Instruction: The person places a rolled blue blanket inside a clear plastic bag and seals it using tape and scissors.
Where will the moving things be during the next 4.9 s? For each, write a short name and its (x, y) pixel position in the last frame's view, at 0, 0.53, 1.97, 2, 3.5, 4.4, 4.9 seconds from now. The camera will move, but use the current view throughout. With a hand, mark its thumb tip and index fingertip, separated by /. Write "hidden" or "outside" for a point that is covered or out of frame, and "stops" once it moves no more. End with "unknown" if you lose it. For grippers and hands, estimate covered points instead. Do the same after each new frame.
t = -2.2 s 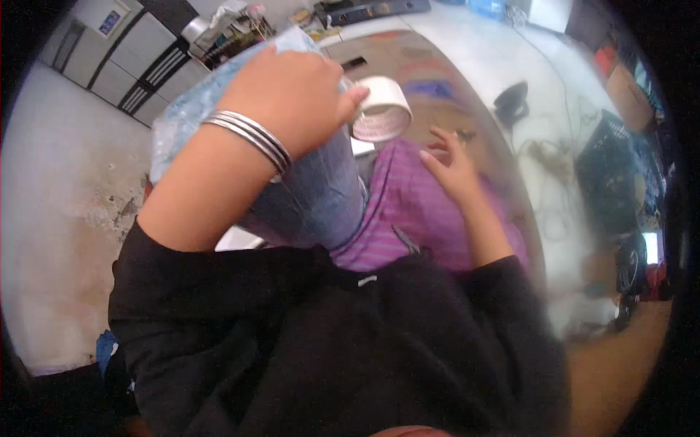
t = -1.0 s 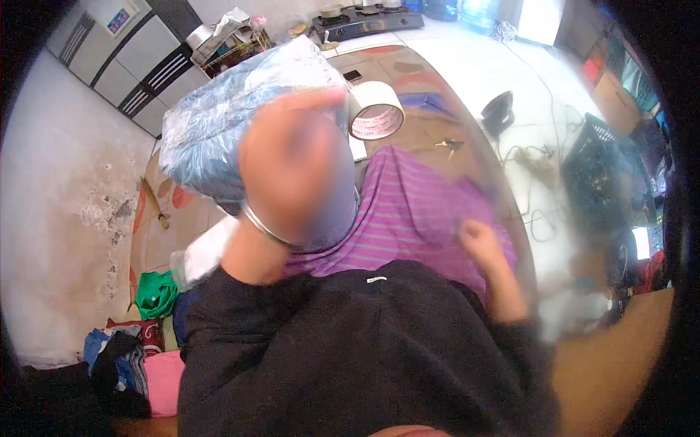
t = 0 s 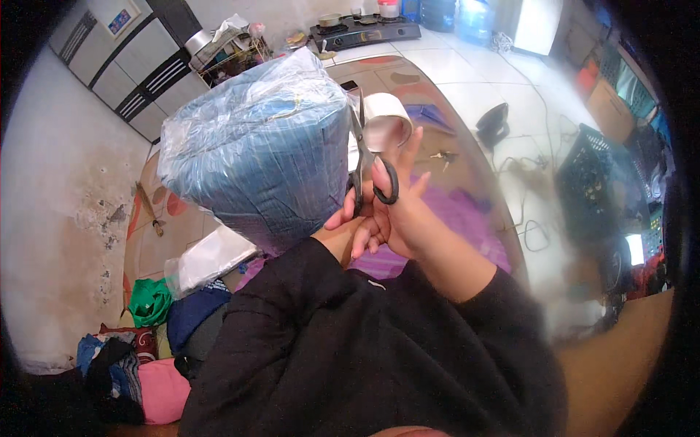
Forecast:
blue blanket in clear plastic bag: (262, 147) (262, 147) (262, 147) (262, 147) (270, 159) (264, 161) (277, 153)
roll of clear tape: (384, 122) (388, 120) (415, 139) (419, 146) (306, 275) (309, 268) (300, 266)
black-handled scissors: (365, 156) (358, 147) (364, 133) (369, 134) (396, 259) stops
left hand: (422, 179)/(422, 132) (428, 185)/(426, 134) (437, 193)/(436, 145) (436, 200)/(435, 153) (334, 308)/(339, 288) (339, 296)/(340, 280) (333, 295)/(331, 277)
right hand: (380, 156)/(350, 206) (371, 142)/(344, 177) (375, 133)/(349, 184) (379, 137)/(351, 187) (361, 108)/(351, 101) (365, 80)/(333, 74) (363, 110)/(367, 84)

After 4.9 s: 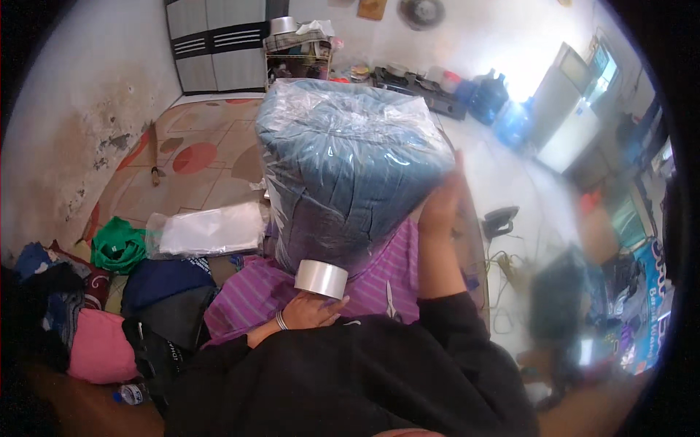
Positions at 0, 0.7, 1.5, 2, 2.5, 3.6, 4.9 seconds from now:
roll of clear tape: (322, 279) (311, 278) (310, 277) (316, 262) (394, 266) (380, 279) (450, 68)
left hand: (336, 316)/(350, 299) (330, 315)/(340, 296) (329, 315)/(337, 294) (327, 312)/(346, 294) (374, 329)/(394, 314) (351, 268)/(351, 262) (265, 66)/(262, 73)
right hand: (452, 175)/(452, 155) (424, 125)/(437, 99) (331, 136)/(339, 107) (369, 192)/(361, 126) (394, 297)/(415, 252) (387, 308)/(395, 281) (474, 65)/(472, 33)

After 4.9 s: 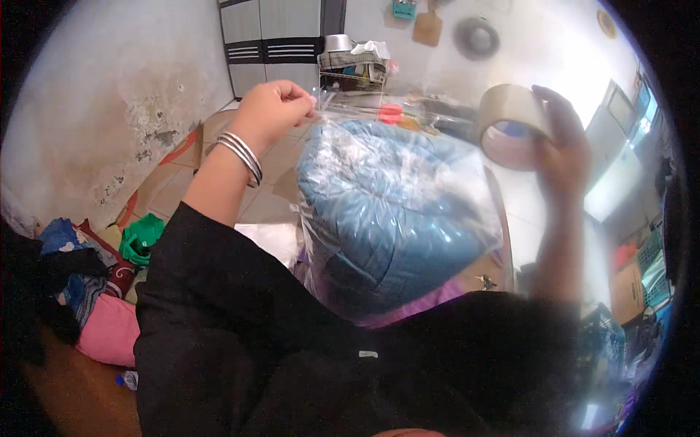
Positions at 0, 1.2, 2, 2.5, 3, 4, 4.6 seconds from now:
roll of clear tape: (512, 127) (497, 129) (496, 143) (496, 145) stops
left hand: (312, 99)/(309, 105) (317, 120)/(307, 123) (328, 120)/(320, 120) (332, 114)/(328, 124) (333, 123)/(336, 133) (307, 115)/(309, 110) (318, 116)/(329, 115)
right hand: (537, 125)/(539, 88) (518, 130)/(510, 96) (516, 141)/(508, 111) (515, 142)/(509, 113) (515, 142)/(510, 112) (519, 146)/(514, 115) (522, 149)/(516, 116)

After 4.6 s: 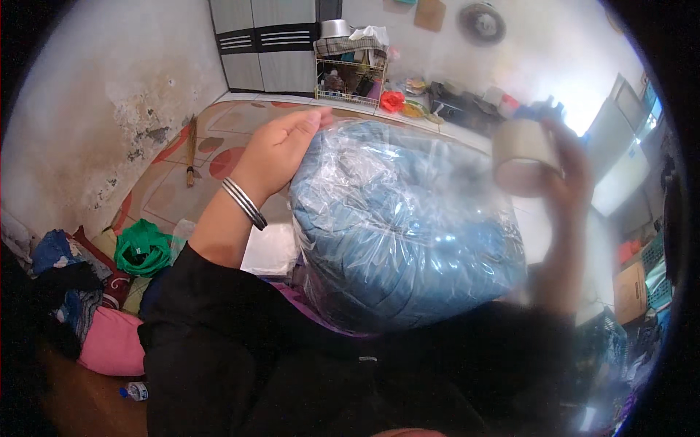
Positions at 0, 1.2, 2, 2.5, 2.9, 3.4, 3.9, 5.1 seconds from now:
blue blanket in clear plastic bag: (400, 223) (415, 231) (426, 232) (433, 233) (433, 231) (412, 230) (414, 236) (420, 233)
roll of clear tape: (525, 157) (512, 170) (548, 209) (527, 217) (504, 219) (495, 215) (501, 214) (502, 215)
left hand: (311, 116)/(326, 113) (409, 190)/(401, 136) unknown
right hand: (550, 160)/(547, 122) (523, 182)/(532, 147) (561, 218)/(562, 178) (540, 227)/(541, 194) (503, 232)/(514, 208) (499, 230)/(508, 199) (506, 222)/(518, 195) (509, 230)/(517, 204)

